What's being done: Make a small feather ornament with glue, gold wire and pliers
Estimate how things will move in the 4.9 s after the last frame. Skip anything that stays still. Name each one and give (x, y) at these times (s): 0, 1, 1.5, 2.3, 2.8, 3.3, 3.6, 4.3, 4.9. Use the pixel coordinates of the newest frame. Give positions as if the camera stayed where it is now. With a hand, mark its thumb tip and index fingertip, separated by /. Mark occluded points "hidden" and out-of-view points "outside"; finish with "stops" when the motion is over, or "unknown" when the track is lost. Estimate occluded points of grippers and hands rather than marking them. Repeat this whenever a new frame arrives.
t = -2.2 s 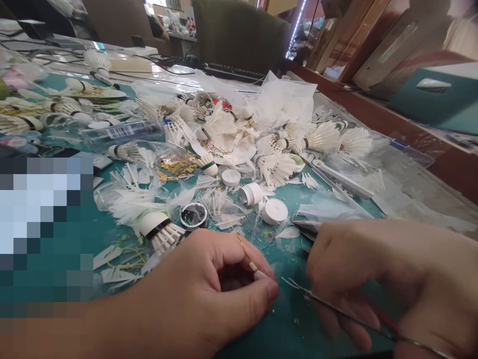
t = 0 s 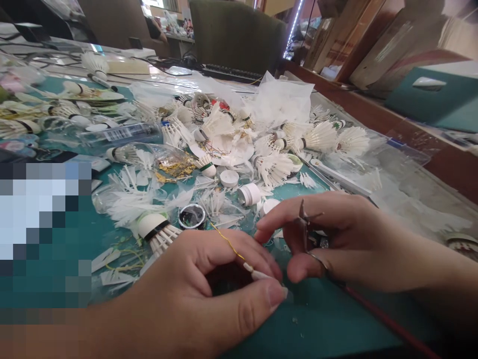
small steel scissors: (305, 231) (347, 169) (355, 156) (337, 299) (321, 304) (313, 297) (313, 290) (318, 246) (323, 310)
left hand: (287, 293)/(285, 302) (288, 287)/(286, 305) (289, 294)/(280, 315) (282, 292)/(271, 308) (285, 287)/(277, 302) (283, 285)/(277, 304) (282, 286)/(277, 305) (285, 300)/(273, 319) (282, 297)/(277, 315)
right hand: (279, 287)/(258, 239) (288, 226)/(304, 199) (294, 190)/(297, 178) unknown

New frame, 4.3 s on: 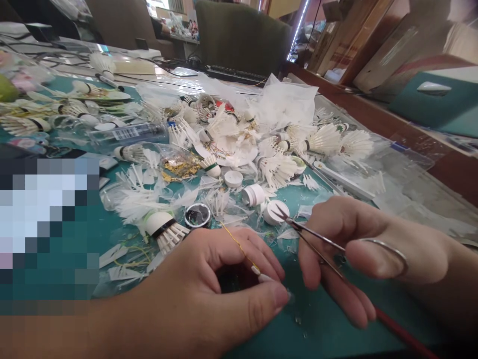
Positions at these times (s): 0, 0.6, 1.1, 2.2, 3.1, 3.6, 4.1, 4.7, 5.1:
white feather piece with gold wire stem: (264, 278) (264, 281) (263, 286) (266, 294) (265, 293) (265, 294) (268, 300) stops
small steel scissors: (325, 245) (328, 310) (316, 307) (328, 319) (320, 306) (323, 311) (320, 308) (331, 325) (320, 308)
left hand: (291, 298)/(280, 315) (288, 295)/(283, 312) (286, 300)/(282, 315) (283, 308)/(280, 322) (282, 302)/(284, 319) (279, 308)/(282, 331) (285, 313)/(287, 333) (287, 314)/(288, 330) (285, 316)/(288, 335)
right hand: (343, 266)/(312, 301) (325, 354)/(363, 325) outside/(331, 342) outside/(352, 334) outside/(342, 323) outside/(355, 320) outside/(365, 327) outside/(383, 353) outside

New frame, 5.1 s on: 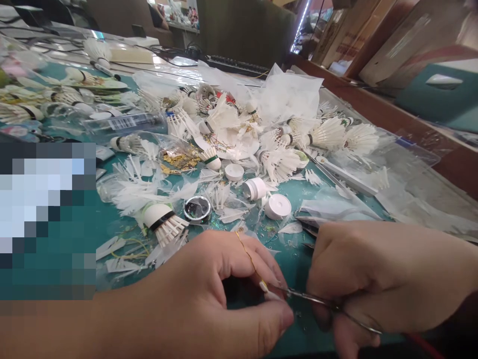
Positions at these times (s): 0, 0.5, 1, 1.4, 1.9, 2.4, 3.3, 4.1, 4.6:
white feather piece with gold wire stem: (270, 295) (272, 295) (271, 293) (269, 270) (260, 245) (277, 246) (279, 268) (287, 259) (289, 251)
small steel scissors: (323, 302) (337, 286) (309, 267) (315, 220) (321, 239) (329, 228) (340, 270) (361, 247) (365, 224)
left hand: (287, 310)/(289, 330) (290, 313)/(290, 330) (292, 311)/(290, 326) (297, 289)/(278, 293) (284, 249)/(278, 264) (260, 247)/(270, 261) (265, 266)/(271, 289) (263, 256)/(280, 290) (269, 258)/(291, 293)
right hand: outside outside/(349, 320) (295, 307)/(323, 299) (281, 233)/(276, 209) (277, 262)/(284, 250) (288, 250)/(300, 243) (292, 277)/(286, 255) (291, 256)/(289, 213) (299, 235)/(294, 196)

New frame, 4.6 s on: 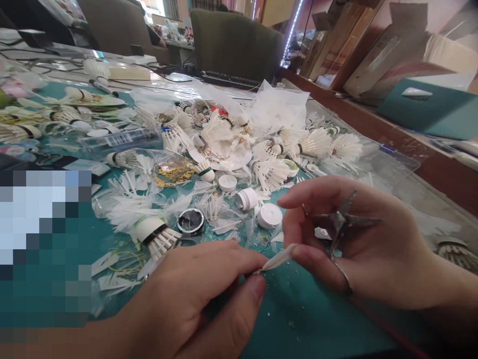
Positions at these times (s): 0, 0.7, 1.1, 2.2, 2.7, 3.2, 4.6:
white feather piece with gold wire stem: (275, 261) (260, 230) (257, 222) (261, 232) (268, 251) (268, 256) (259, 260)
small steel scissors: (338, 234) (326, 191) (278, 244) (307, 197) (298, 204) (298, 207) (297, 224)
left hand: (257, 269)/(278, 303) (255, 237)/(252, 289) (255, 235)/(252, 282) (260, 248)/(245, 299) (261, 266)/(250, 322) (278, 281)/(272, 304) (268, 277)/(239, 307)
right hand: (285, 245)/(276, 209) (284, 213)/(287, 207) (283, 242)/(276, 247) (270, 220)/(268, 202) (262, 243)/(262, 214) (264, 257)/(260, 215) (263, 263)/(257, 222)

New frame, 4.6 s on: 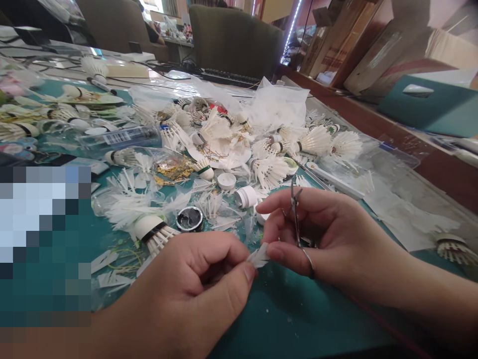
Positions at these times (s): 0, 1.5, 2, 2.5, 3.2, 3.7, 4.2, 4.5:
white feather piece with gold wire stem: (257, 257) (257, 244) (261, 243) (259, 247) (263, 241) (265, 221) (270, 227) (271, 229)
small steel scissors: (296, 221) (305, 201) (308, 199) (306, 206) (315, 194) (319, 187) (313, 202) (314, 205)
left hand: (266, 274)/(237, 304) (275, 254)/(252, 281) (264, 243)/(247, 282) (268, 260)/(245, 281) (265, 252)/(248, 286) (270, 245)/(269, 272) (272, 249)/(270, 281) (268, 249)/(267, 284)
right hand: (261, 260)/(256, 219) (262, 243)/(258, 208) (262, 240)/(262, 204) (259, 252)/(258, 211) (262, 235)/(267, 199) (266, 229)/(268, 207) (260, 267)/(280, 219) (258, 264)/(271, 217)

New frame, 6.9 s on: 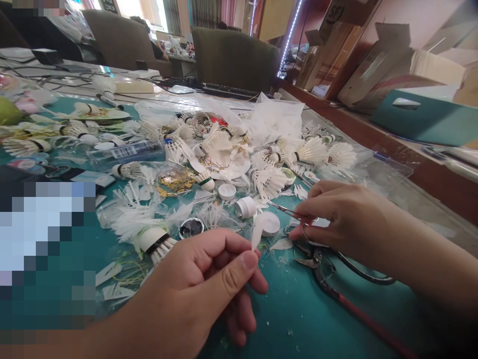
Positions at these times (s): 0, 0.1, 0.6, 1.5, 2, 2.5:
white feather piece with gold wire stem: (257, 234) (257, 234) (258, 237) (258, 235) (264, 242) (268, 249)
small steel scissors: (291, 213) (291, 214) (296, 210) (275, 225) stops
left hand: (266, 248)/(257, 290) (267, 251)/(257, 289) (274, 230)/(268, 261) (278, 249)/(258, 290) (289, 258)/(264, 297) (274, 274)/(265, 305)
right hand: (291, 226)/(299, 228) (291, 230)/(292, 225) (292, 224)/(284, 212) (293, 229)/(288, 238) (280, 247)/(275, 190) (268, 257)/(256, 210)

